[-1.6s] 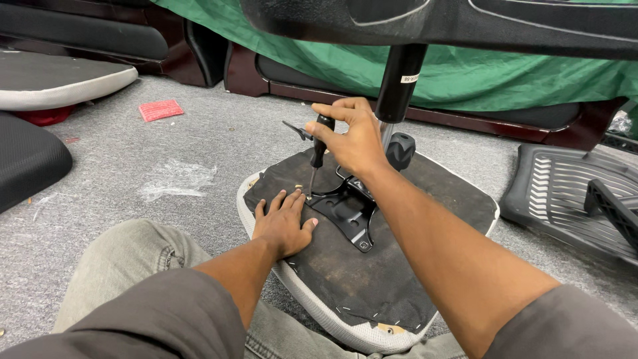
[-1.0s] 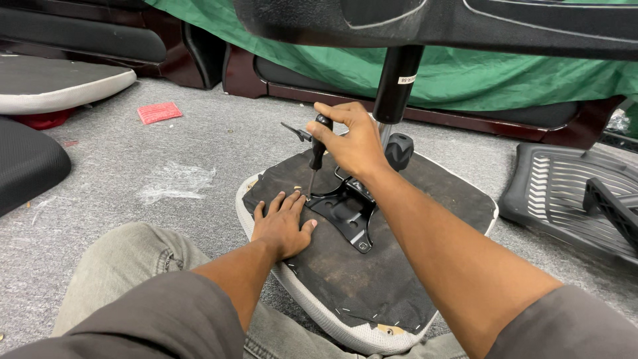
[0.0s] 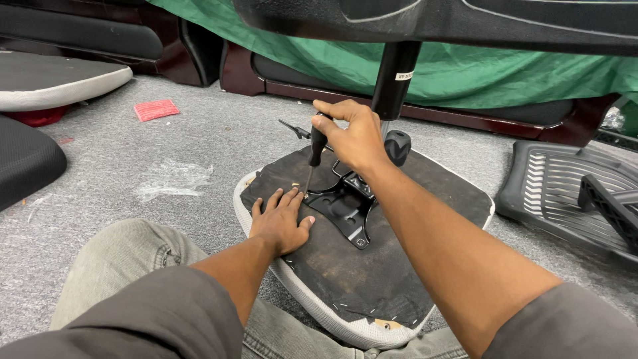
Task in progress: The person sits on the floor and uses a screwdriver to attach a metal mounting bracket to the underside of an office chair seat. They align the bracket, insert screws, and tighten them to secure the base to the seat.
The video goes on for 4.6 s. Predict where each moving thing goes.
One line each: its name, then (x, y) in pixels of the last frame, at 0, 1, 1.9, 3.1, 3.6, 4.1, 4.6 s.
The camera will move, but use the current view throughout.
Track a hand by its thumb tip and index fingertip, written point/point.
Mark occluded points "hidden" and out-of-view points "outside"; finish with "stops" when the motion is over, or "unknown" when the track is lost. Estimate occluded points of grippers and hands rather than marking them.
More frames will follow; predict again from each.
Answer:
right hand: (315, 119)/(316, 101) (313, 121)/(315, 104) (311, 127)/(313, 107) (311, 124)/(314, 100) (328, 124)/(325, 100) (321, 122)/(327, 95) (318, 127)/(324, 103)

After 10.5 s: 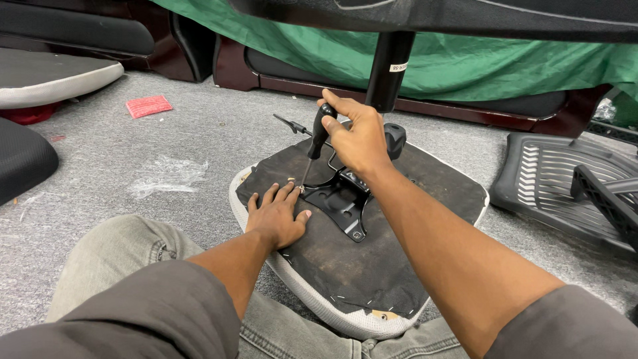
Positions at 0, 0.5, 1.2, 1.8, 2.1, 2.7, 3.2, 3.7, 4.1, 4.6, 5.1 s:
black-handled screwdriver: (316, 146) (315, 147) (321, 148) (317, 146) (315, 146) (317, 145) (316, 147) (338, 142) (352, 170) (341, 194) (352, 176)
left hand: (306, 214)/(297, 188) (305, 214)/(297, 188) (305, 214)/(295, 187) (305, 214)/(296, 187) (305, 214)/(295, 187) (304, 213)/(294, 185) (304, 214)/(294, 185) (304, 213)/(294, 185) (306, 200)/(292, 175) (298, 188)/(299, 190) (305, 201)/(299, 188)
right hand: (325, 121)/(324, 91) (313, 118)/(319, 94) (329, 127)/(333, 103) (321, 124)/(324, 95) (318, 125)/(320, 95) (329, 130)/(327, 92) (322, 126)/(320, 94) (345, 127)/(355, 104) (351, 174)/(365, 163) (349, 210)/(366, 203) (359, 174)/(370, 163)

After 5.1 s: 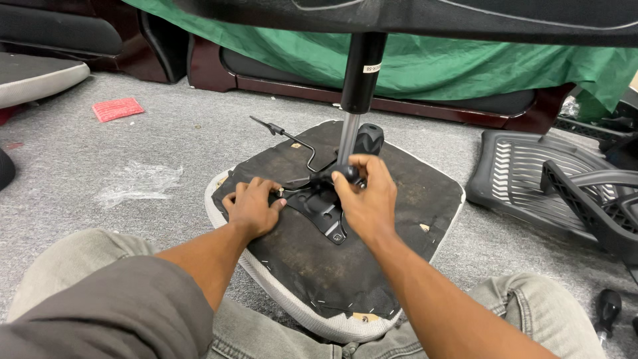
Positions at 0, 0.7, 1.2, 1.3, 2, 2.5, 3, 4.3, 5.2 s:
black-handled screwdriver: (331, 177) (303, 151) (295, 147) (293, 147) (286, 145) (288, 146) (291, 145) (305, 147) (301, 145)
right hand: (337, 175)/(349, 164) (317, 139)/(314, 114) (307, 132)/(303, 107) (305, 129)/(302, 105) (286, 125)/(284, 105) (295, 120)/(284, 92) (298, 123)/(295, 98) (306, 138)/(314, 107) (302, 137)/(312, 94)

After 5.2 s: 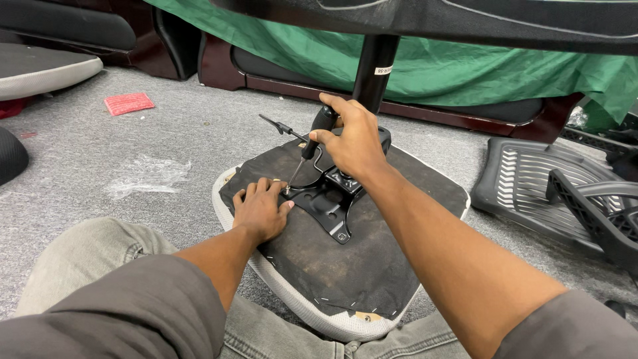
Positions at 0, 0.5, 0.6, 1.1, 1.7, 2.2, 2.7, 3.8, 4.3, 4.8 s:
black-handled screwdriver: (311, 146) (304, 145) (303, 144) (300, 143) (297, 143) stops
right hand: (312, 138)/(323, 96) (297, 125)/(312, 90) (296, 124)/(314, 89) (307, 118)/(297, 88) (302, 116)/(293, 86) (301, 118)/(295, 91) (294, 122)/(294, 97) (295, 122)/(293, 96) (297, 120)/(291, 94) (289, 121)/(287, 94)

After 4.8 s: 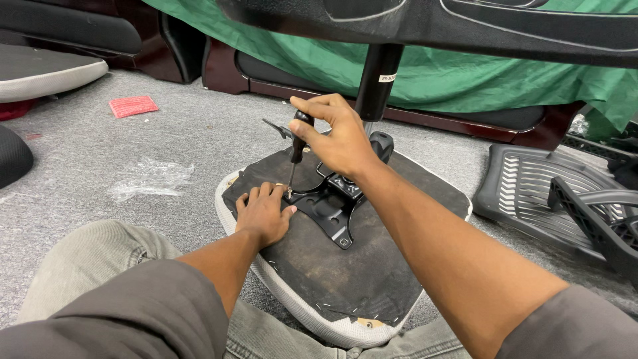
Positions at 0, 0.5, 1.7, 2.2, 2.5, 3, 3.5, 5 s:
black-handled screwdriver: (297, 150) (298, 158) (319, 171) (312, 150) (308, 150) (301, 147) (296, 149) (303, 148)
left hand: (293, 209)/(284, 187) (293, 208)/(284, 188) (294, 195)/(290, 194) (291, 191)/(291, 188) (290, 192)/(290, 187) (291, 195)/(290, 188) (292, 201)/(288, 187) (294, 205)/(288, 186)
right hand: (294, 125)/(293, 99) (301, 139)/(298, 119) (306, 151)/(319, 122) (311, 139)/(323, 107) (306, 140)/(319, 108) (297, 129)/(305, 101) (302, 126)/(291, 94) (309, 127)/(306, 94)

